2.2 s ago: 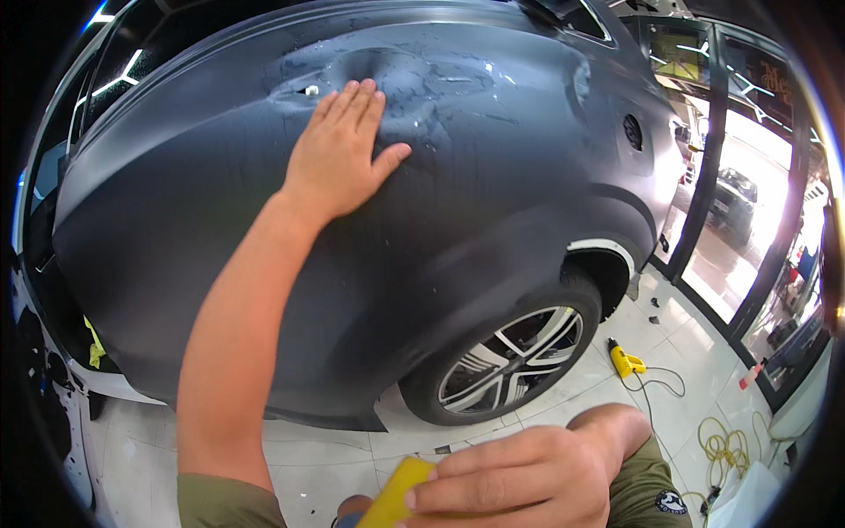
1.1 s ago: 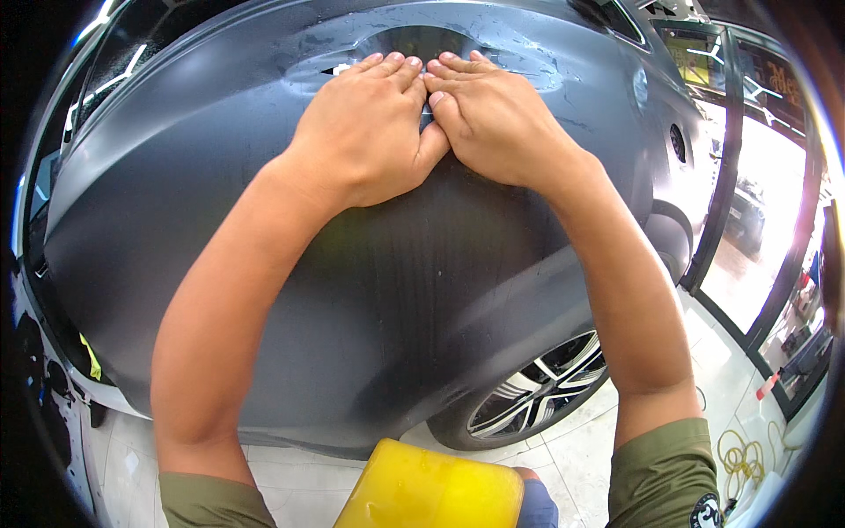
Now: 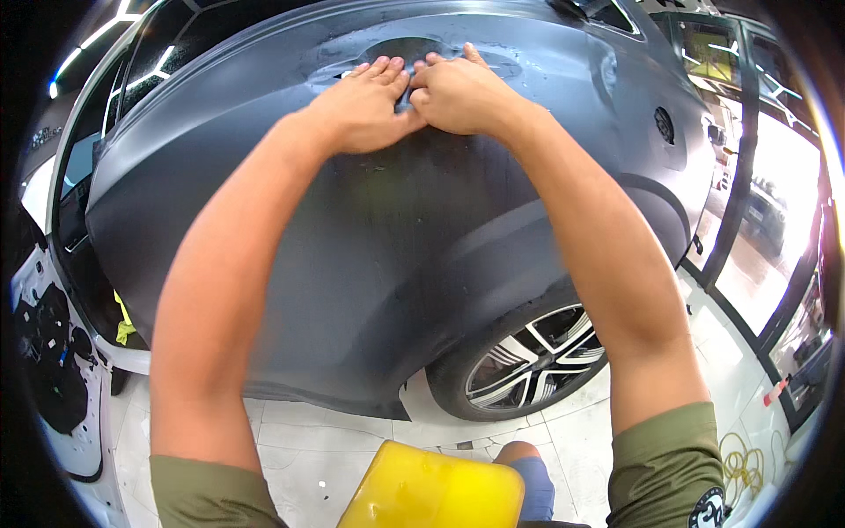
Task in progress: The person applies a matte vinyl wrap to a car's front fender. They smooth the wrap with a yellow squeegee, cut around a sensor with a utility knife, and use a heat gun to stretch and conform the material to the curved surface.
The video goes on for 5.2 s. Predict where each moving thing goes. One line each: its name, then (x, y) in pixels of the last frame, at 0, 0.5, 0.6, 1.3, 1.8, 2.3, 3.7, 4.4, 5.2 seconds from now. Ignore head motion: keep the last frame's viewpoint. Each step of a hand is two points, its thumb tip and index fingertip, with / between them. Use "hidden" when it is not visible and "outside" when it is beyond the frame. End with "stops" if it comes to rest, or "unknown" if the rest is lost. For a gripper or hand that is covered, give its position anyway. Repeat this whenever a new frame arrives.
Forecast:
yellow squeegee: (434, 491) (429, 428) (491, 234) (441, 215) (415, 128) (371, 107) (419, 113) (443, 127) (323, 159)
left hand: (407, 112)/(397, 71) (390, 97)/(393, 84) (403, 100)/(407, 80) (231, 322)/(236, 308) (281, 353)/(287, 342) (285, 375)/(291, 365) (443, 78)/(413, 85) (453, 62)/(434, 71) (446, 58)/(425, 57)
right hand: (417, 99)/(413, 86) (500, 405)/(473, 382) (522, 263)/(508, 226) (450, 211)/(427, 190) (429, 134)/(410, 114) (368, 123)/(368, 104) (438, 117)/(441, 106) (455, 137)/(458, 126) (346, 155)/(348, 141)

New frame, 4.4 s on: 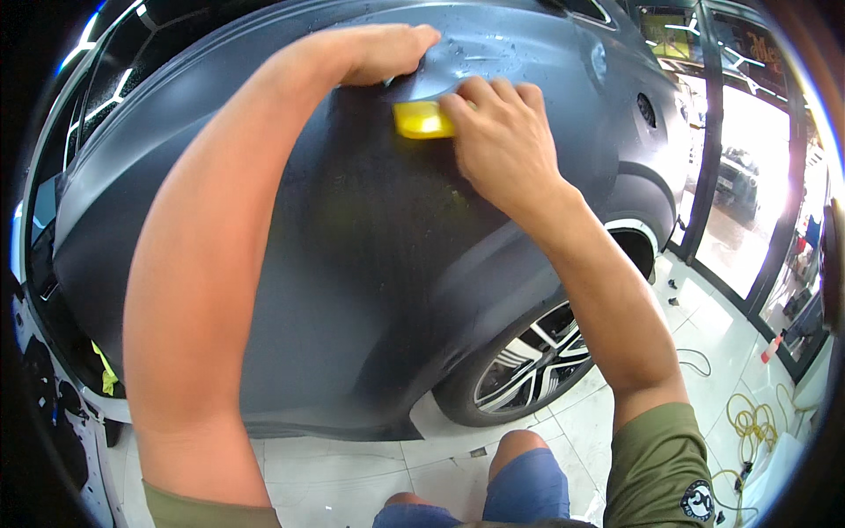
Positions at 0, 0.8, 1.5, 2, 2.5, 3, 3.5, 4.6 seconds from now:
yellow squeegee: (426, 120) (297, 167) (523, 11) outside (283, 69) (407, 40) outside (387, 32)
left hand: (443, 44)/(416, 59) (436, 41)/(405, 44) (423, 94)/(411, 62) (454, 99)/(433, 57) (448, 97)/(431, 63) (444, 100)/(420, 62) (456, 105)/(416, 58) (447, 106)/(408, 66)
right hand: (455, 127)/(456, 115) (329, 156)/(330, 140) (532, 27)/(533, 20) (424, 6)/outside (306, 49)/(275, 49) (427, 49)/(425, 29) (433, 8)/outside (399, 19)/outside

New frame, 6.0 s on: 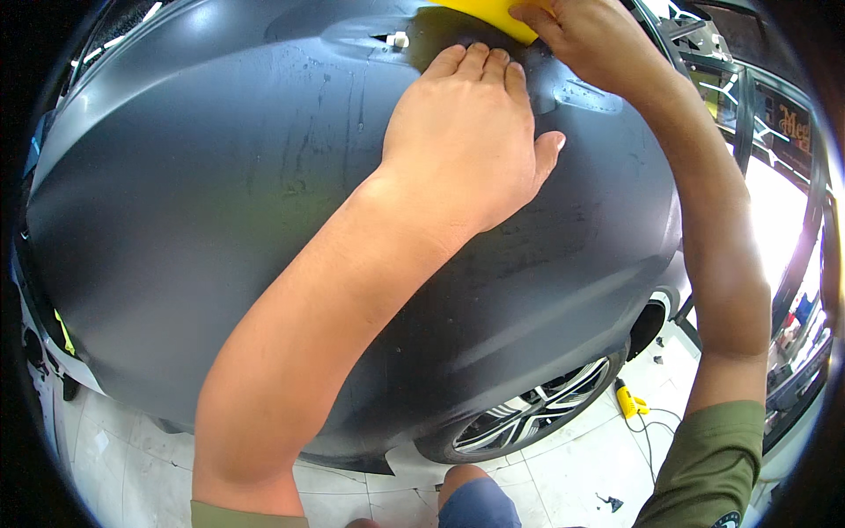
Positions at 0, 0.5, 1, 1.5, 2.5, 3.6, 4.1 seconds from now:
yellow squeegee: (491, 13) (522, 32) (571, 2) (469, 32) (501, 49) stops
left hand: (545, 131)/(506, 64) (550, 127)/(504, 82) (551, 132)/(510, 60) (550, 140)/(499, 103) (569, 149)/(527, 128) (542, 165)/(507, 106) (533, 167)/(505, 102)
right hand: (520, 7)/outside (524, 6)/outside outside (511, 64)/(490, 22) (543, 73)/(518, 37) (516, 69)/(495, 49) (527, 83)/(501, 59)

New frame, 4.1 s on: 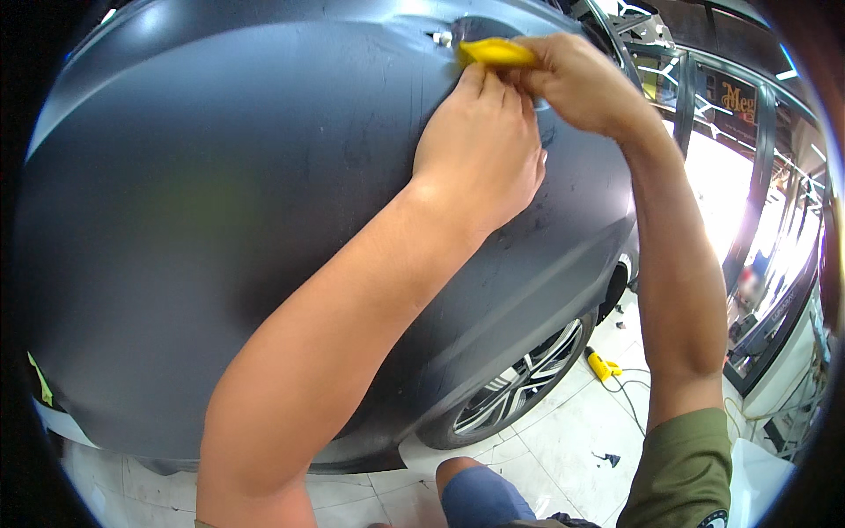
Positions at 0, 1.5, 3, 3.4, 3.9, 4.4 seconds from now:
yellow squeegee: (499, 53) hidden hidden (552, 71) (525, 93) (518, 95)
left hand: (529, 147)/(505, 95) (421, 164)/(459, 126) (425, 161)/(494, 136) (451, 171)/(515, 141) (429, 177)/(494, 149) (415, 172)/(474, 146)

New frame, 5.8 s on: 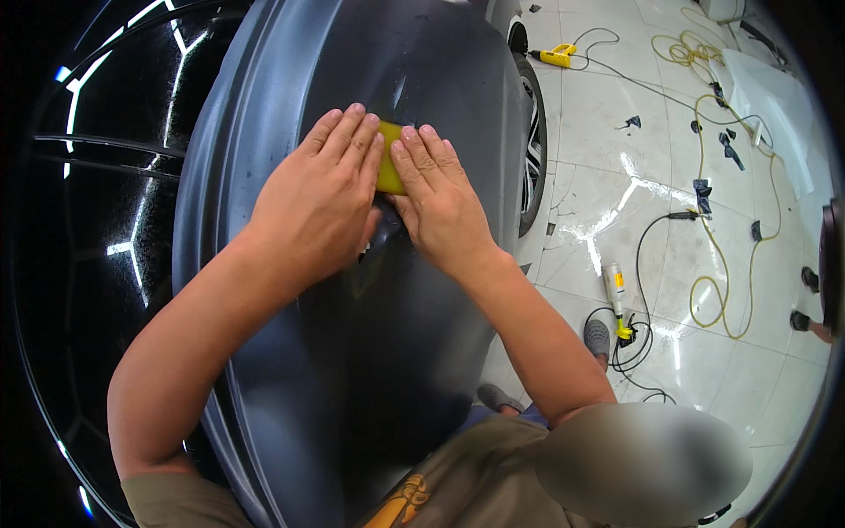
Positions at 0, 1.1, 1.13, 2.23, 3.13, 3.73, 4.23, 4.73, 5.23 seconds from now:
yellow squeegee: (388, 158) (403, 199) (403, 200) (570, 241) outside (558, 509) stops
left hand: (362, 189)/(374, 133) (371, 208)/(372, 155) (371, 210)/(372, 156) (437, 237)/(390, 166) (395, 258)/(370, 207) (375, 248)/(368, 184) (384, 219)/(371, 155) (467, 205)/(407, 154) (545, 335)/(528, 300)
right hand: (390, 196)/(395, 143) (393, 220)/(389, 165) (392, 221)/(389, 166) (606, 240)/(588, 230) outside (387, 250)/(383, 198) (401, 197)/(388, 169) (614, 234)/(566, 180) (342, 113)/(344, 48)

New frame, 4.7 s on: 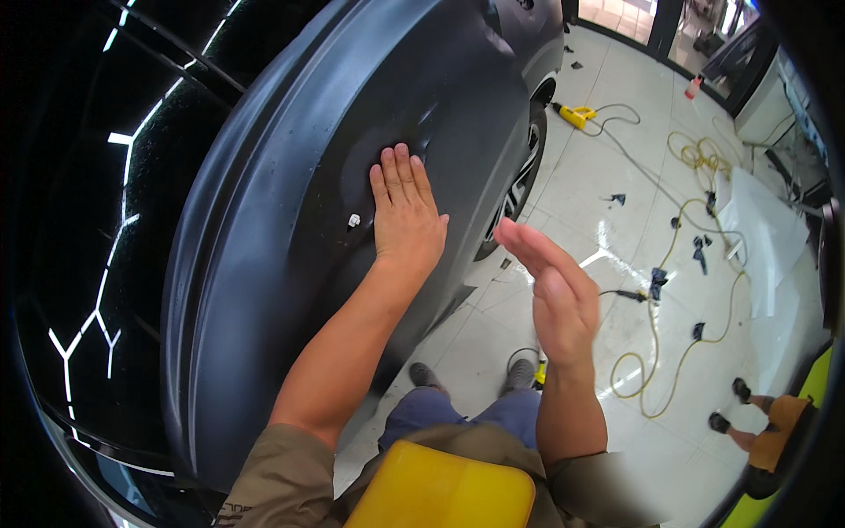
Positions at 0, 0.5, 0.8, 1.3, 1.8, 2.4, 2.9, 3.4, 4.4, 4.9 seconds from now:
yellow squeegee: (442, 491) (442, 491) (442, 491) (442, 491) (442, 491) (461, 472) (384, 168) (397, 165) (410, 179) (420, 181)
left hand: (441, 216)/(411, 159) (469, 343)/(463, 310) (426, 367)/(417, 341) (404, 238)/(377, 173) (397, 245)/(373, 176) (411, 226)/(393, 156) (421, 205)/(404, 162) (420, 203)/(407, 163) (428, 214)/(417, 171) (425, 220)/(420, 171)
right hand: (538, 271)/(518, 224) (381, 114)/(404, 64) (328, 141)/(344, 79) (411, 241)/(394, 198) (404, 227)/(389, 177) (573, 488)/(539, 472) (389, 183)/(366, 157) (397, 184)/(366, 155) (407, 189)/(372, 162) (408, 193)/(381, 162)

